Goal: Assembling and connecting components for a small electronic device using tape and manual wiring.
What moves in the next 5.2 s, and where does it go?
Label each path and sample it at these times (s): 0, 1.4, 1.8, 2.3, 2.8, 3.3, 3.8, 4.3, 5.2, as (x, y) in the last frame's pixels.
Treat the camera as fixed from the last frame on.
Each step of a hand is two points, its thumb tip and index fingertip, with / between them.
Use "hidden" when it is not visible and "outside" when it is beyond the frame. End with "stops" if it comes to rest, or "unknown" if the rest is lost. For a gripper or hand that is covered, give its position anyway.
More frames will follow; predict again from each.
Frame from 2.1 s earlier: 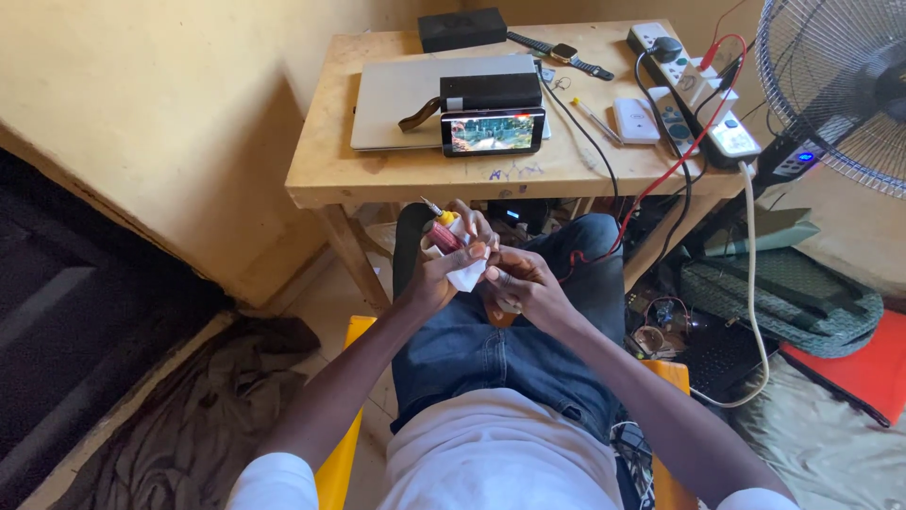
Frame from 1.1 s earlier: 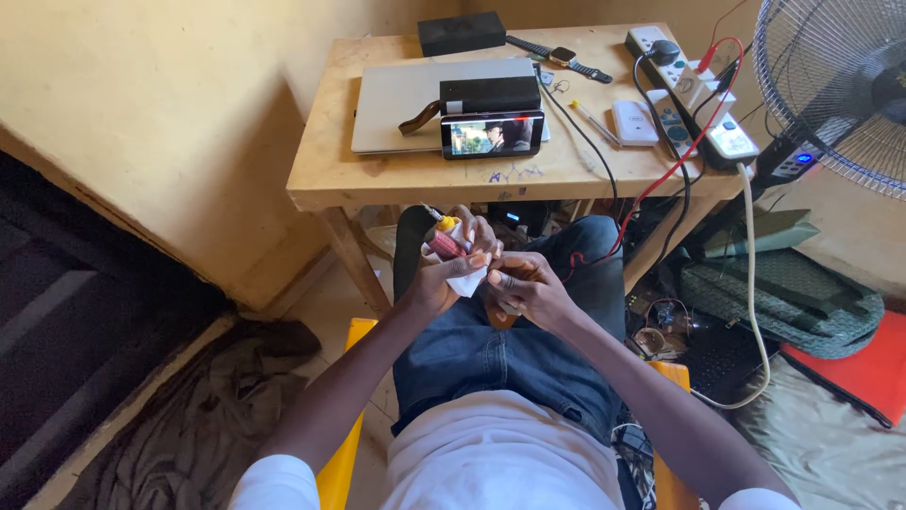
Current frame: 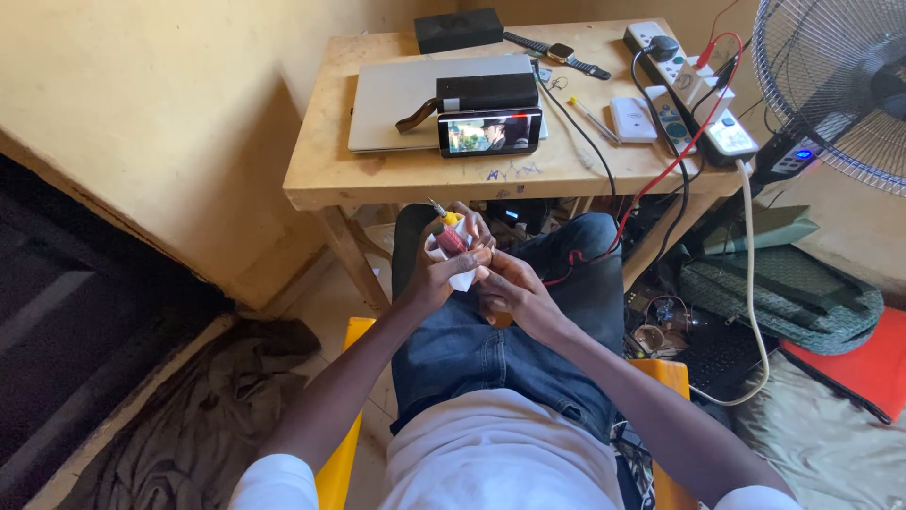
right hand: (476, 273)/(472, 276) (476, 272)/(474, 287) (473, 278)/(473, 287) (467, 283)/(472, 285) (473, 284)/(475, 289) (477, 284)/(481, 287) (482, 282)/(482, 284) (483, 280)/(483, 289) (477, 276)/(483, 294)

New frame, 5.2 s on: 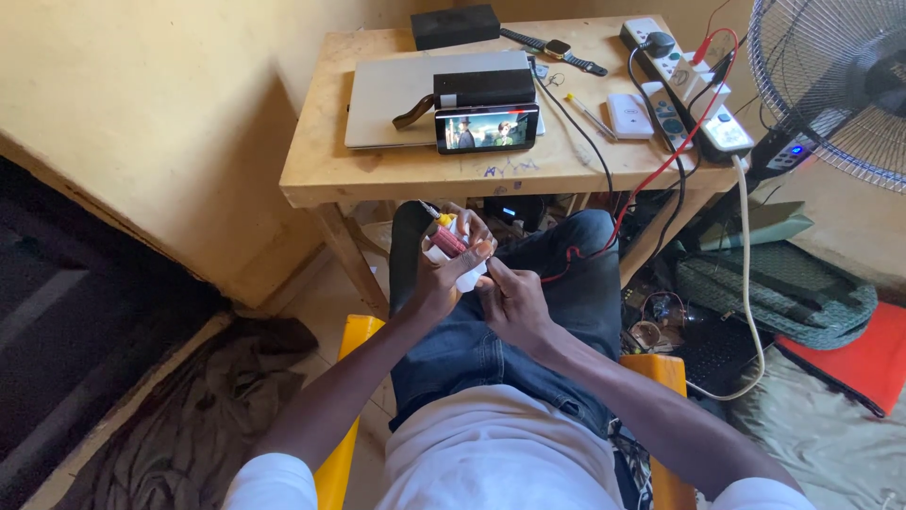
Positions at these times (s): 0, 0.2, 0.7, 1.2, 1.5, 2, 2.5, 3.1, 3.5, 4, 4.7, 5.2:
white homemade device with red battery, yellow tip and wire leads: (453, 251) (454, 250) (454, 247) (452, 248) (453, 251) (452, 255) (451, 256) (451, 254) (452, 254) (440, 243) (425, 234) (415, 234)
left hand: (492, 239)/(468, 233) (492, 239)/(468, 232) (493, 242)/(470, 229) (490, 236)/(470, 224) (494, 246)/(471, 232) (495, 257)/(469, 240) (499, 256)/(474, 239) (497, 251)/(469, 234) (497, 251)/(473, 232) (475, 237)/(452, 216) (460, 235)/(434, 209) (449, 229)/(427, 209)

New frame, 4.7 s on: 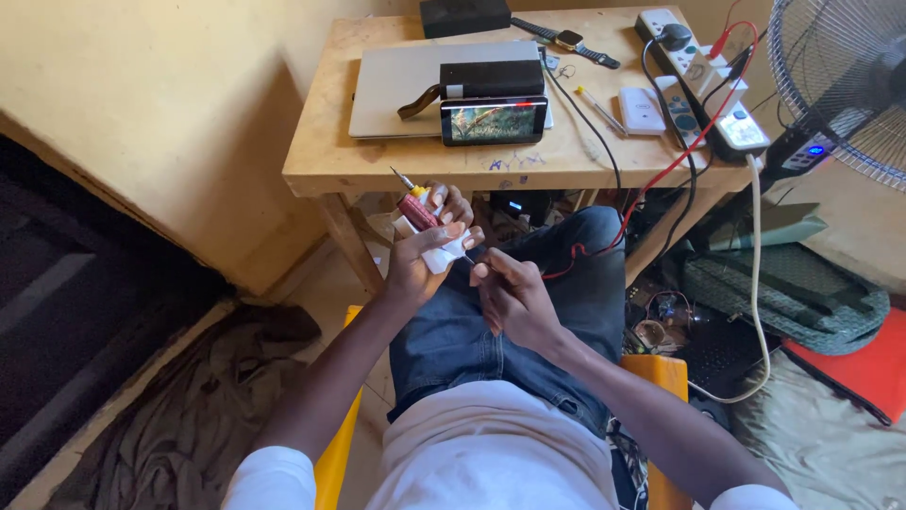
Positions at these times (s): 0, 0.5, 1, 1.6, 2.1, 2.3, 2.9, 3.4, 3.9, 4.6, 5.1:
left hand: (463, 228)/(438, 202) (452, 222)/(430, 202) (444, 216)/(418, 199) (437, 210)/(421, 197) (448, 229)/(428, 201) (452, 232)/(428, 205) (458, 232)/(440, 201) (462, 240)/(441, 211) (462, 245)/(452, 202) (462, 241)/(451, 192) (439, 205)/(462, 193)
right hand: (477, 270)/(472, 291) (467, 269)/(468, 294) (467, 274)/(461, 279) (462, 273)/(463, 299) (469, 277)/(463, 302) (472, 277)/(462, 292) (471, 277)/(466, 282) (473, 283)/(465, 291) (473, 289)/(464, 299) (473, 281)/(468, 298) (477, 270)/(475, 281)

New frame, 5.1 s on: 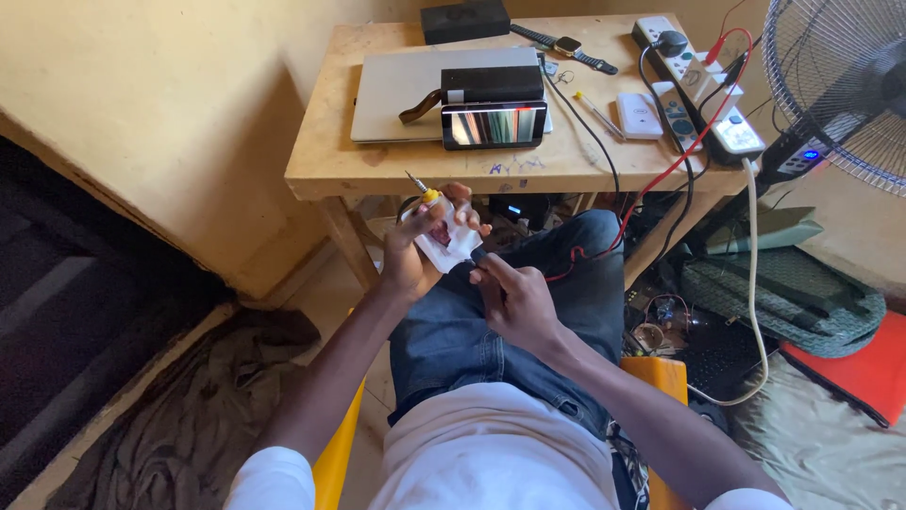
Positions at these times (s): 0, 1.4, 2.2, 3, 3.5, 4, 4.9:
left hand: (442, 207)/(465, 196) (438, 198)/(432, 232) (387, 189)/(458, 210) (413, 193)/(439, 213) (420, 197)/(438, 212) (411, 192)/(429, 210) (424, 196)/(429, 209)

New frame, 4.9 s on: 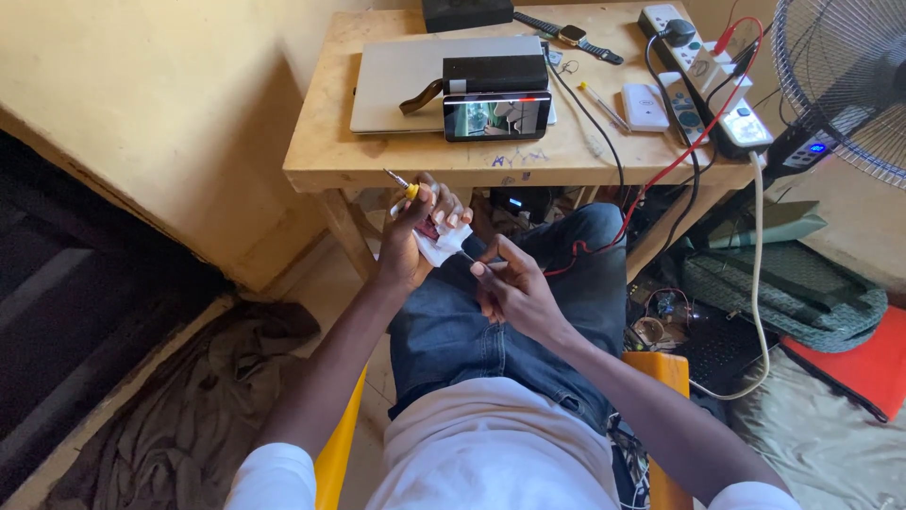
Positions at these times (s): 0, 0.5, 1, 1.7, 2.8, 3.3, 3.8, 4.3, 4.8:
white homemade device with red battery, yellow tip and wire leads: (433, 229) (434, 232) (456, 215) (490, 191) (458, 240) (456, 237) (476, 213) (461, 203) (443, 197)
left hand: (423, 189)/(428, 202) (430, 194)/(429, 204) (442, 238)/(472, 171) (502, 246)/(498, 258) (510, 270)/(510, 251) (507, 268)/(504, 251) (465, 223)/(464, 186) (443, 208)/(431, 177) (420, 195)/(441, 159)
right hand: (474, 268)/(474, 271) (475, 265)/(473, 272) (493, 248)/(485, 258) (497, 242)/(487, 257) (499, 234)/(508, 268) (503, 232)/(513, 270) (536, 207)/(541, 255) (514, 221)/(506, 234) (490, 245)/(489, 244)

